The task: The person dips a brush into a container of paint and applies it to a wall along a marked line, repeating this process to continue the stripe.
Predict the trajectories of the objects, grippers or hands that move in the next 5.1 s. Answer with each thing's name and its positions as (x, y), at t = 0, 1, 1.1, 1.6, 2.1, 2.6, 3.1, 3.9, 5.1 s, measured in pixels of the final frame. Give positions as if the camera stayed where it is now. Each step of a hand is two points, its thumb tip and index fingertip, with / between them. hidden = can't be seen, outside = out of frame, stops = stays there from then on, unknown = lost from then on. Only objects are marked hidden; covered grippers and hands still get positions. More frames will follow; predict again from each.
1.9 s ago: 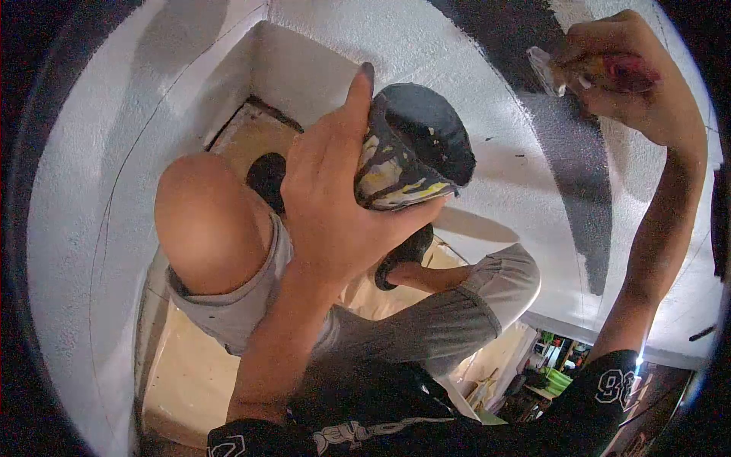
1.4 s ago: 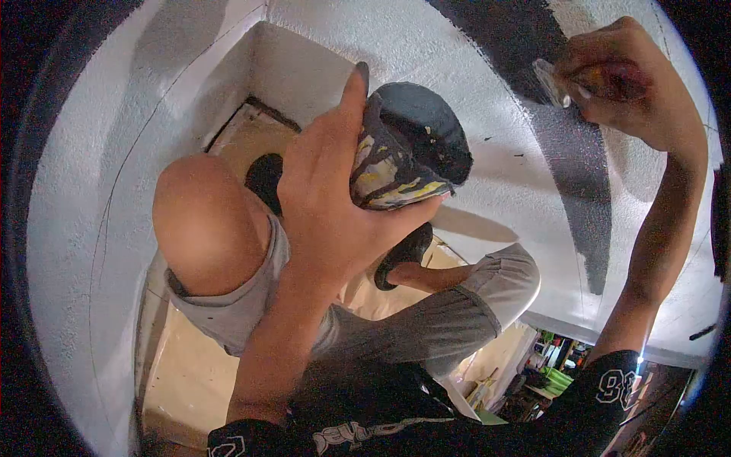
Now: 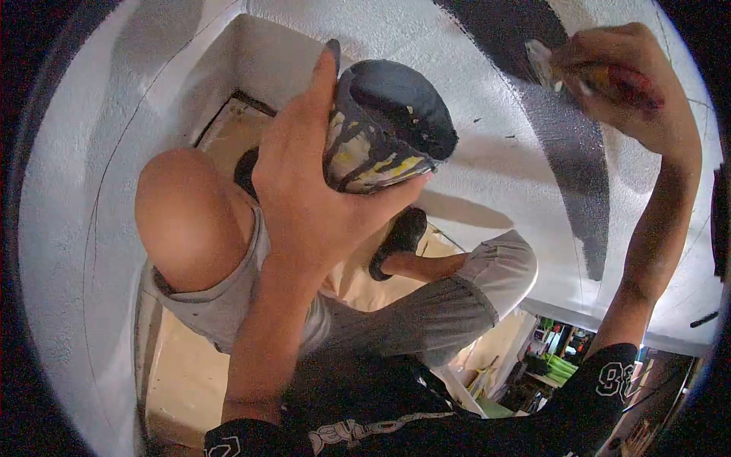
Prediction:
paint-stained yellow container: (387, 128) (389, 128) (390, 129) (392, 130) (392, 129) (390, 130) (390, 128) (401, 116) (370, 87)
paintbrush with yellow and red handle: (577, 74) (587, 109) (596, 113) (604, 124) (604, 123) (599, 122) (588, 124) (600, 126) outside
left hand: (408, 172)/(328, 56) (406, 167)/(329, 56) (407, 167)/(330, 55) (408, 166)/(336, 58) (410, 166)/(337, 58) (407, 165)/(337, 60) (408, 164)/(334, 59) (420, 153)/(347, 48) (398, 135)/(298, 25)
right hand: (593, 87)/(581, 55) (602, 127)/(584, 87) (600, 137)/(586, 101) (603, 148)/(594, 108) (605, 151)/(595, 114) (601, 151)/(592, 108) (594, 148)/(581, 112) (598, 146)/(592, 124) (551, 7)/outside

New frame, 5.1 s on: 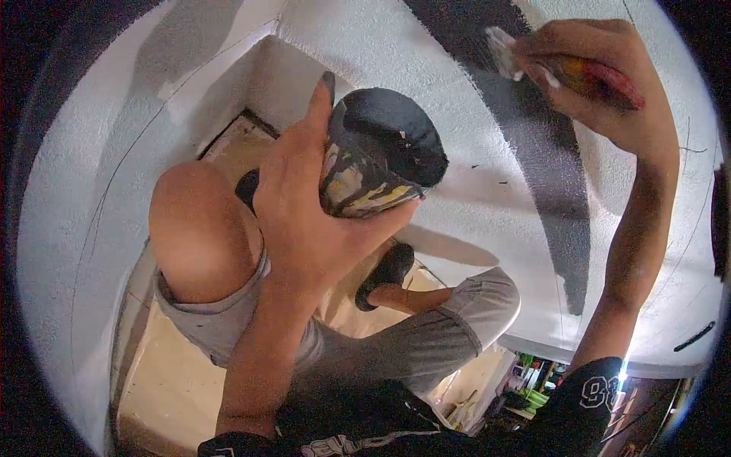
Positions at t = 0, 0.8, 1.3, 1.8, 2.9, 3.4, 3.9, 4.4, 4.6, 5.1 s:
paint-stained yellow container: (380, 154) (381, 154) (382, 154) (398, 153) (425, 156) (408, 151) (423, 155) (406, 150) stops
paintbrush with yellow and red handle: (548, 66) (546, 99) (549, 103) (574, 267) (547, 260) (528, 221) (525, 220) (532, 236) (523, 211) (515, 204)
left hand: (399, 196)/(324, 88) (401, 197)/(325, 87) (399, 198)/(322, 91) (424, 195)/(353, 93) (436, 173)/(407, 112) (426, 169)/(384, 109) (435, 173)/(404, 112) (420, 165)/(388, 124) (417, 164)/(383, 127) (416, 163)/(384, 120)
right hand: (551, 87)/(529, 55) (551, 117)/(536, 91) (561, 126)/(549, 100) (576, 291)/(579, 283) (534, 264)/(549, 264) (519, 226)/(532, 225) (509, 231)/(531, 231) (516, 246)/(536, 247) (507, 219)/(529, 220) (497, 219)/(523, 217)

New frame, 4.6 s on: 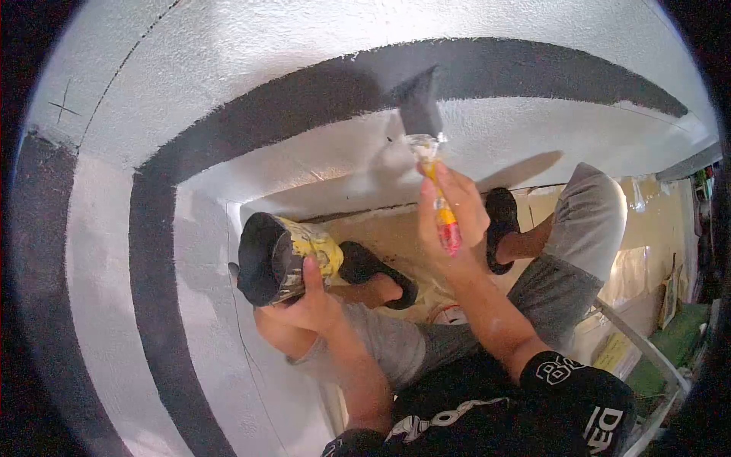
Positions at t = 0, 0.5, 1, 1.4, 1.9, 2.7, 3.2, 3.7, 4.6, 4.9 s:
paint-stained yellow container: (286, 258) (284, 259) (282, 260) (281, 261) (280, 259) (279, 260) (280, 258) (276, 258) (237, 294) (236, 295)
paintbrush with yellow and red handle: (428, 158) (397, 178) (461, 163) (473, 161) (426, 171) (405, 144) (388, 152) (391, 154) (171, 213) (179, 201)
left hand: (298, 256)/(266, 261) (297, 256)/(261, 261) (298, 257)/(260, 263) (298, 259)/(255, 264) (298, 258)/(256, 264) (296, 261)/(255, 267) (294, 260)/(253, 267) (296, 258)/(252, 265) (262, 287)/(221, 290) (260, 290)/(219, 296)
right hand: (424, 184)/(438, 163) (403, 206)/(412, 183) (470, 193)/(480, 169) (478, 194)/(490, 171) (436, 198)/(446, 178) (424, 173)/(427, 147) (412, 174)/(413, 150) (416, 178)/(414, 151) (200, 229)/(170, 220) (202, 216)/(172, 201)

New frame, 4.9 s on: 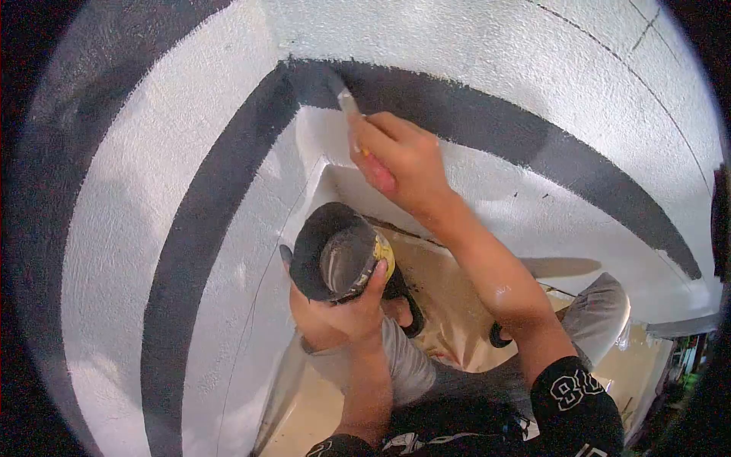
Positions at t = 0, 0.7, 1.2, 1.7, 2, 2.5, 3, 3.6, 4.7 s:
paint-stained yellow container: (340, 252) (345, 252) (367, 254) (393, 260) (411, 268) (428, 263) (425, 272) (423, 269) (473, 290)
paintbrush with yellow and red handle: (355, 123) (412, 166) (558, 219) (601, 266) (638, 286) (653, 309) (618, 284) (625, 290) (677, 319)
left hand: (380, 261)/(312, 242) (379, 265)/(312, 252) (396, 261)/(321, 244) (411, 266)/(350, 257) (434, 273)/(368, 258) (454, 271)/(391, 263) (449, 275)/(387, 263) (447, 268)/(389, 265) (504, 285)/(440, 285)
right hand: (365, 155)/(352, 118) (421, 194)/(413, 174) (551, 226)/(562, 208) (590, 288)/(606, 279) (630, 294)/(646, 284) (647, 324)/(653, 317) (615, 306)/(613, 295) (623, 311)/(623, 301) (676, 323)/(678, 321)

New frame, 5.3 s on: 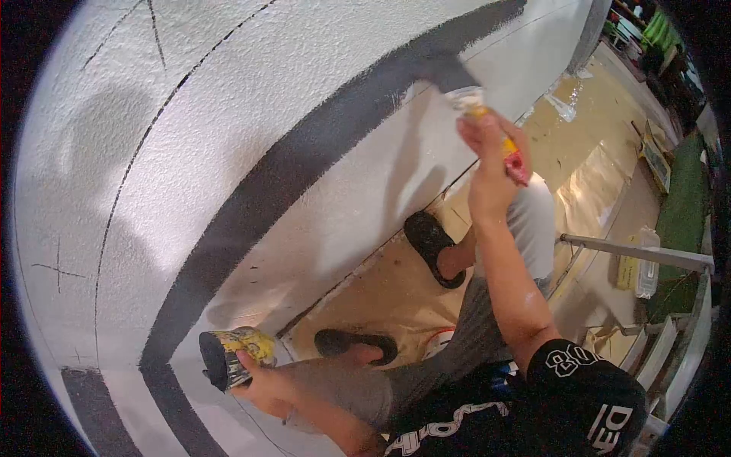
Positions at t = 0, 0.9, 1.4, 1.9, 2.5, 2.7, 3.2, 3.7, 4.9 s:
paint-stained yellow container: (235, 355) (236, 356) (236, 357) (235, 356) (235, 357) (235, 357) (239, 349) (291, 308) (289, 323)
paintbrush with yellow and red handle: (473, 110) (419, 160) (406, 166) (396, 158) (407, 155) (471, 108) (418, 197) (377, 246) (274, 323)
left hand: (237, 348)/(225, 368) (240, 347)/(229, 369) (235, 351)/(222, 363) (238, 346)/(225, 369) (233, 347)/(221, 367) (232, 348)/(221, 363) (245, 344)/(221, 357) (315, 309)/(262, 308) (318, 330)/(260, 324)
right hand: (488, 120)/(480, 113) (437, 168)/(432, 159) (429, 178)/(423, 165) (426, 164)/(418, 150) (426, 172)/(415, 156) (497, 126)/(490, 115) (443, 207)/(438, 203) (397, 240)/(392, 232) (276, 333)/(275, 324)

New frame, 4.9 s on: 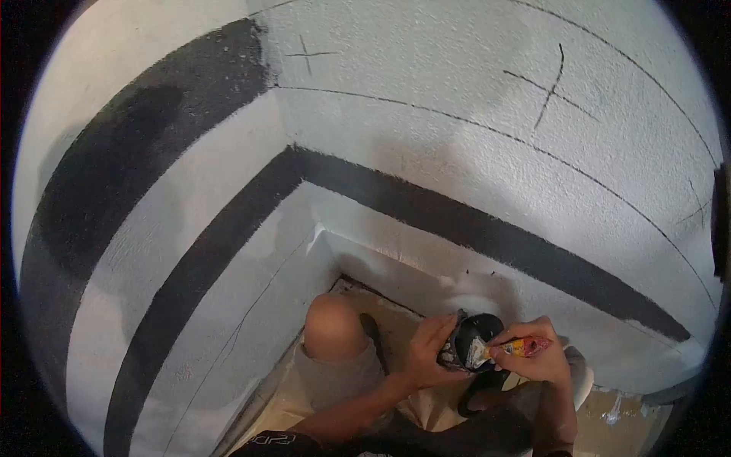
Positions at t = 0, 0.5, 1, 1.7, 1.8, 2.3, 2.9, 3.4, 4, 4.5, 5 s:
paint-stained yellow container: (469, 343) (469, 342) (473, 334) (484, 356) (483, 353) (482, 343) (485, 347) (490, 374) (471, 410) (481, 388) (580, 326)
paintbrush with yellow and red handle: (500, 348) (516, 342) (502, 335) (517, 350) (515, 350) (504, 344) (541, 369) (537, 411) (516, 440) (526, 417) (625, 366)
left hand: (470, 367)/(455, 317) (468, 367)/(456, 312) (472, 359)/(456, 310) (473, 383)/(478, 322) (472, 382)/(478, 318) (474, 371)/(471, 309) (483, 374)/(476, 316) (491, 398)/(488, 344) (477, 429)/(472, 385) (486, 412)/(482, 360) (582, 362)/(579, 276)
right hand: (494, 354)/(495, 347) (535, 341)/(533, 333) (514, 337)/(512, 329) (520, 366)/(520, 357) (519, 364)/(518, 357) (512, 367)/(510, 353) (554, 376)/(553, 363) (552, 412)/(547, 403) (530, 442)/(524, 431) (535, 422)/(534, 414) (632, 383)/(634, 371)

